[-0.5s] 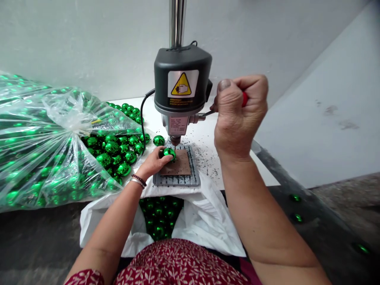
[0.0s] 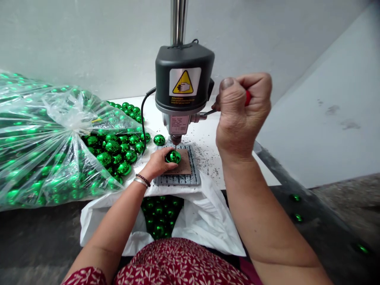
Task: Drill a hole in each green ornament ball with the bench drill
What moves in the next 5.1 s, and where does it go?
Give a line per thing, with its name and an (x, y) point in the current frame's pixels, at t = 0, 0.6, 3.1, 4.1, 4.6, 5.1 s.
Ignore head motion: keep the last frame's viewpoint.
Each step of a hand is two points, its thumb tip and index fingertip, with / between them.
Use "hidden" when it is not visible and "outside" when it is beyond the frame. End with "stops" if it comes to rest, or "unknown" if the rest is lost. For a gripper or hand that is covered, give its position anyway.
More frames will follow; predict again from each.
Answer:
shiny green ornament ball: (159, 140) (159, 140) (166, 158) (169, 154) (169, 157) (164, 158)
drill feed lever with red knob: (246, 97) (239, 127) (245, 96) (244, 100) stops
left hand: (176, 165)/(176, 150) (178, 166)/(177, 150) (168, 166)/(169, 152) (172, 156)/(169, 152) (172, 167)/(168, 144) (169, 159)/(163, 149)
right hand: (228, 77)/(226, 94) (219, 113)/(217, 105) (225, 81)/(227, 92) (227, 84)/(224, 95) stops

